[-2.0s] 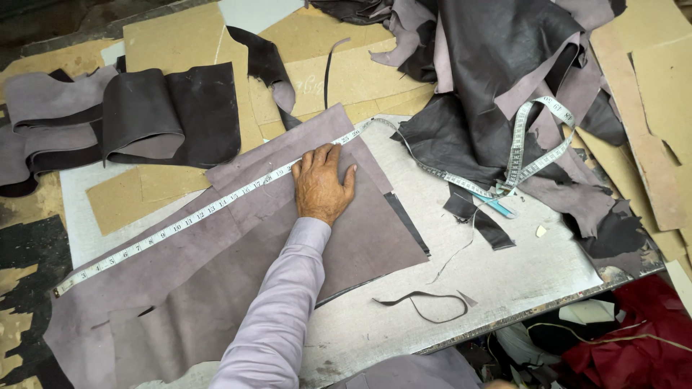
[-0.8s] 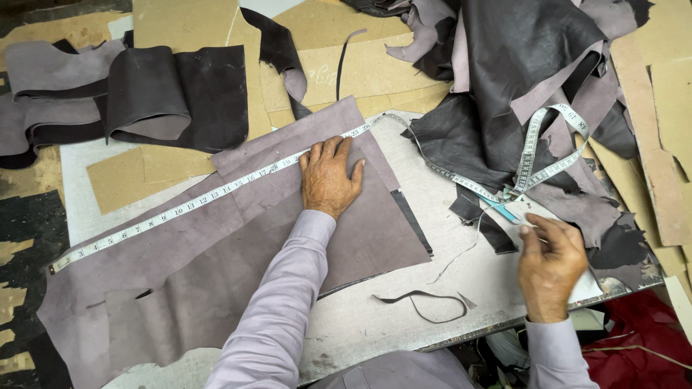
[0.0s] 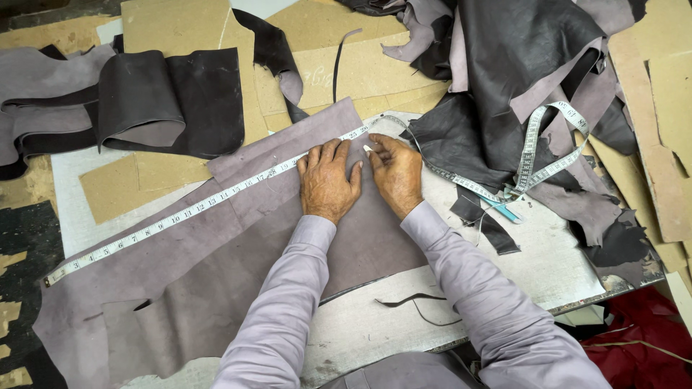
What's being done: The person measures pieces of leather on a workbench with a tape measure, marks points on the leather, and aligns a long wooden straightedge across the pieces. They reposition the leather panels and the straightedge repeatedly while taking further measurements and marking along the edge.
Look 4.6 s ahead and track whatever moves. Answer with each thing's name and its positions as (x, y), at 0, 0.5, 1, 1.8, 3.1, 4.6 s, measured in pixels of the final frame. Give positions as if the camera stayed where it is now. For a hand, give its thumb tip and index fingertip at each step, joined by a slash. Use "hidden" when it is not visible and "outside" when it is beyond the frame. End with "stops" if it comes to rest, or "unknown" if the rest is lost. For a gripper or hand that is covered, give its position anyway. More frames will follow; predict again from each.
small white chalk piece: (367, 149) (371, 150) (365, 147) hidden hidden (444, 261)
right hand: (370, 151)/(369, 133) (370, 150)/(370, 134) (363, 148)/(360, 137) (359, 146)/(359, 143) (392, 199)/(390, 198) (443, 264)/(444, 253)

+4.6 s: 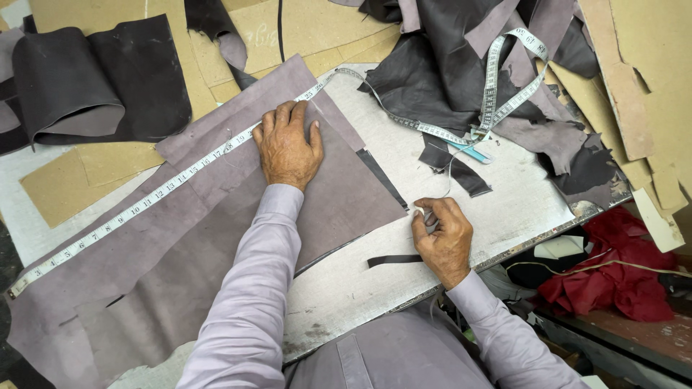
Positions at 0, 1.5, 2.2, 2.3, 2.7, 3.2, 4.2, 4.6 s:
white tape measure: (309, 94) (282, 110) stops
left hand: (317, 123)/(303, 102) (312, 109)/(294, 78) (219, 342)/(210, 330) (232, 340)/(221, 328) (231, 335)/(224, 328) (231, 335)/(223, 331) (229, 333)/(222, 330) (227, 328)/(221, 326)
right hand: (419, 214)/(418, 204) (419, 200)/(420, 188) (415, 212)/(409, 203) (407, 213)/(401, 207) (395, 217)/(390, 209) (421, 210)/(409, 205) stops

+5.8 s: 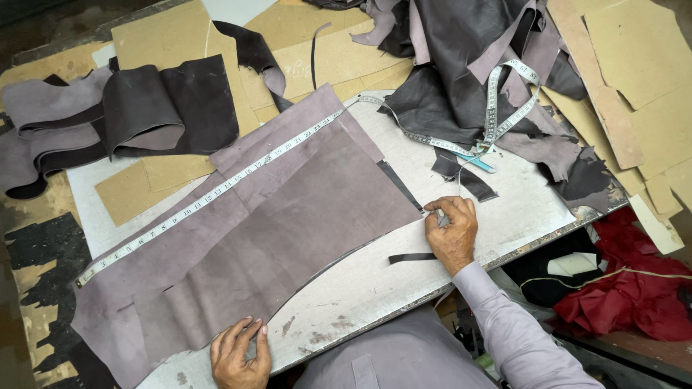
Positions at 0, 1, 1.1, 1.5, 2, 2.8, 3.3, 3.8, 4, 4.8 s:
small white chalk piece: hidden (435, 218) (435, 217) (420, 218) (405, 220) (434, 218) (416, 222) (438, 222) (421, 221) (434, 225)
left hand: (264, 327)/(258, 322) (350, 262)/(345, 251) (380, 237)/(378, 228) (401, 226)/(399, 219) (401, 231)/(400, 224) (407, 235)/(404, 220) (403, 228)/(404, 221) (405, 228)/(403, 220) (406, 229)/(402, 218) (405, 226)/(403, 214)
right hand: (434, 215)/(428, 210) (436, 218)/(433, 208) (435, 219)/(432, 210) (420, 218)/(416, 210) (409, 214)/(410, 209) (434, 217)/(432, 205) (420, 222)/(423, 217) (440, 221)/(437, 212) (425, 220)/(423, 211) (432, 198)/(435, 184)

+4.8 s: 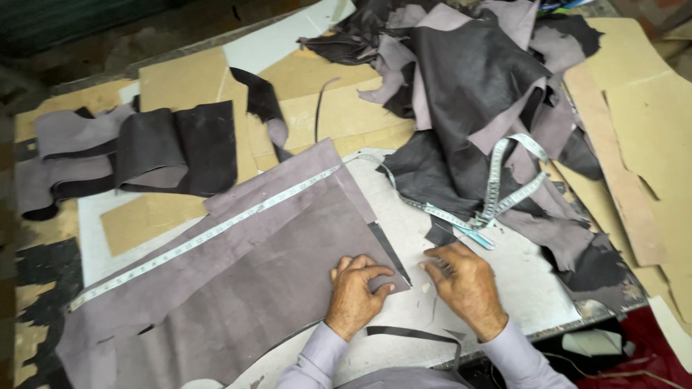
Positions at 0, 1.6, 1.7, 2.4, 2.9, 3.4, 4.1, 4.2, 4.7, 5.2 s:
white tape measure: (318, 177) (318, 177) (318, 177) (318, 177) (327, 173) (352, 122) (348, 141) stops
long wooden straightedge: (613, 168) (640, 155) (636, 156) (487, 233) (432, 253) (400, 270) (454, 168) (443, 162) (430, 140) (308, 71)
right hand: (424, 266)/(429, 251) (615, 233)/(675, 207) (622, 234)/(677, 202) (484, 366)/(523, 332) (460, 379)/(489, 339) (438, 381)/(455, 340) (468, 309)/(503, 272) (461, 300)/(496, 262) (451, 275)/(487, 238) (360, 153)/(388, 115)

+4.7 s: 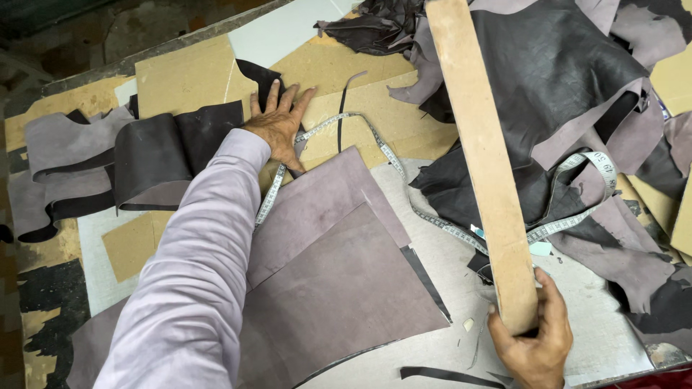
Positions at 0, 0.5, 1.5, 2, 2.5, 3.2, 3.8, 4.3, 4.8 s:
long wooden straightedge: (484, 162) (334, 69) (271, 109) (287, 75) (266, 88) (357, 211) (377, 254) stops
left hand: (302, 180)/(315, 88) (295, 174)/(281, 79) (257, 197)/(223, 115) (281, 170)/(256, 117) (325, 154)/(301, 144) (364, 288)/(356, 259) (365, 293)/(350, 249) (362, 295)/(347, 239) (364, 294)/(349, 234)
right hand: (494, 305)/(540, 267) (387, 159)/(422, 116) (379, 156)/(399, 115) (364, 134)/(390, 87) (353, 139)/(379, 87) (416, 359)/(446, 317) (422, 368)/(438, 337) stops

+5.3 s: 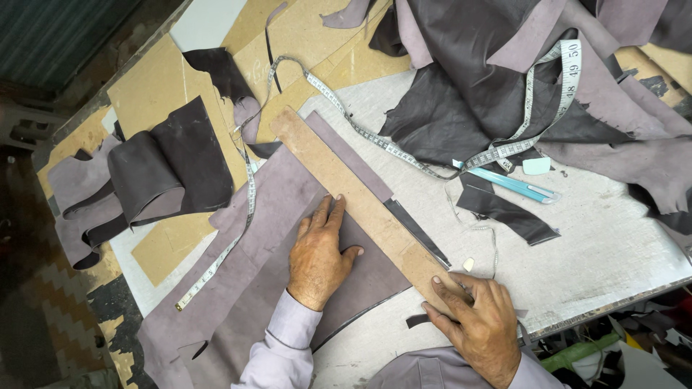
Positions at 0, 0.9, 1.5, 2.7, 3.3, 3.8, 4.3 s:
right hand: (426, 312)/(434, 280) (426, 313)/(435, 280) (427, 312)/(437, 280) (428, 315)/(442, 283) stops

